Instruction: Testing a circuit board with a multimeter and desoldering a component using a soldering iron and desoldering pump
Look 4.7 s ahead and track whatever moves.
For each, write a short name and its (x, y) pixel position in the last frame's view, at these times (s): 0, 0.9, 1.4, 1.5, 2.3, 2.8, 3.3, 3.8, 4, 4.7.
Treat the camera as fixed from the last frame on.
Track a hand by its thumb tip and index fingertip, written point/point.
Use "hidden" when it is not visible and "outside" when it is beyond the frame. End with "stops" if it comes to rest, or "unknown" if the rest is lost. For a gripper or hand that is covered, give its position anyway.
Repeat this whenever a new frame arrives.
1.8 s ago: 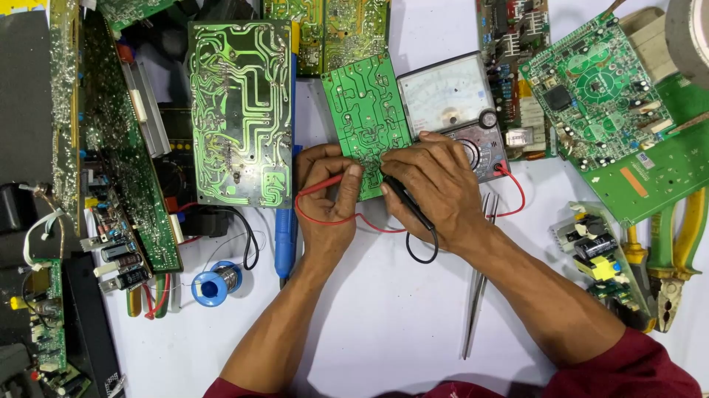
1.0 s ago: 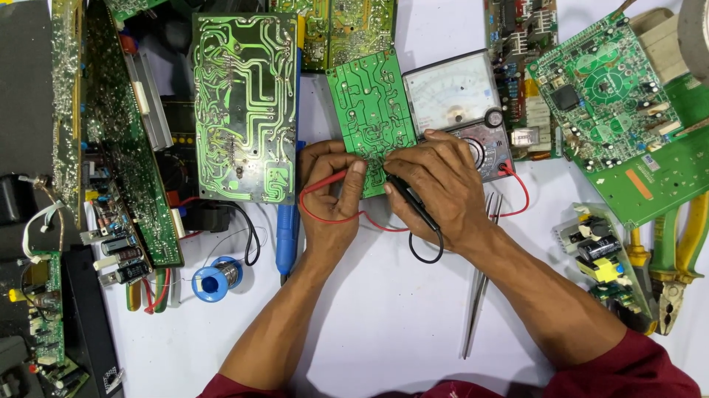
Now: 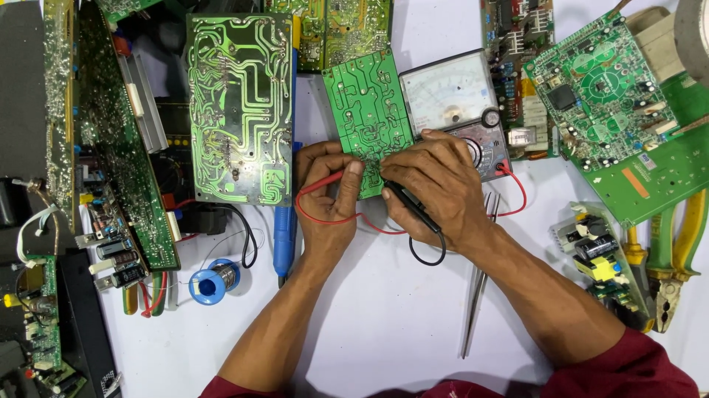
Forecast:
small green circuit board: (369, 119) (368, 119) (369, 118) (370, 119) (367, 127) (367, 127) (365, 136) stops
red multimeter probe: (327, 180) (325, 178) (328, 179) (329, 179) (333, 183) (339, 185) (332, 182) (340, 183) (338, 186) (349, 187)
black multimeter probe: (412, 205) (413, 194) (411, 198) (414, 202) (421, 195) (421, 201) stops
left hand: (356, 162)/(357, 163) (352, 160)/(355, 162) (359, 163)/(358, 163) (360, 163)/(359, 164) (359, 167)/(359, 166) (368, 171)/(366, 163) (361, 168)/(358, 164) (369, 173)/(367, 165) (371, 176)/(366, 166) (377, 178)/(370, 166)
right hand: (381, 186)/(379, 175) (386, 173)/(386, 163) (383, 178)/(382, 166) (382, 183)/(384, 173) (390, 173)/(389, 165) (388, 179)/(387, 173) (393, 181)/(399, 179) stops

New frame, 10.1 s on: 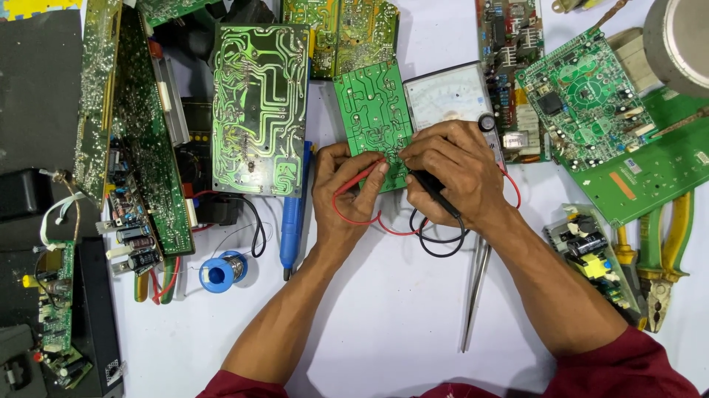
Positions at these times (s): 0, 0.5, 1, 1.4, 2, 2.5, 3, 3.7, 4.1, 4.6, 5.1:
small green circuit board: (376, 124) (375, 125) (375, 125) (374, 124) (373, 123) (360, 121) stops
red multimeter probe: (361, 176) (354, 177) (347, 178) (347, 178) (345, 180) (343, 180) (353, 183) stops
black multimeter probe: (434, 192) (431, 194) (430, 194) (430, 188) (429, 189) (429, 188) (433, 187) (417, 188) (424, 190) (419, 196) (415, 193)
left hand: (384, 166)/(380, 155) (382, 166)/(378, 157) (371, 163)/(369, 160) (371, 162)/(370, 161) (370, 163)/(367, 161) (363, 160)/(361, 155) (380, 167)/(376, 161) (378, 165)/(375, 156) stops
right hand: (403, 170)/(408, 171) (397, 175)/(402, 174) (401, 172)/(404, 173) (402, 166)/(402, 163) (398, 171)/(398, 168) (397, 167)/(400, 161) (397, 165)/(405, 162) (391, 162)/(395, 154) stops

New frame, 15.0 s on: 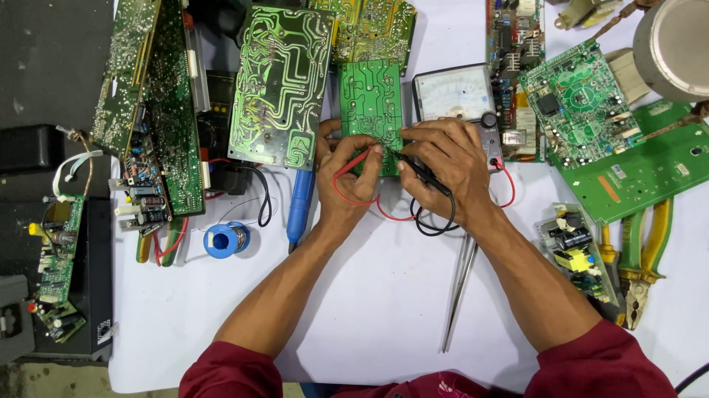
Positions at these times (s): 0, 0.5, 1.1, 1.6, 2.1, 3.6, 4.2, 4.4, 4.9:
right hand: (398, 159)/(404, 156) (396, 166)/(401, 161) (397, 157)/(399, 151) (394, 152)/(398, 145) (394, 156)/(397, 152) (398, 149)/(401, 144) stops

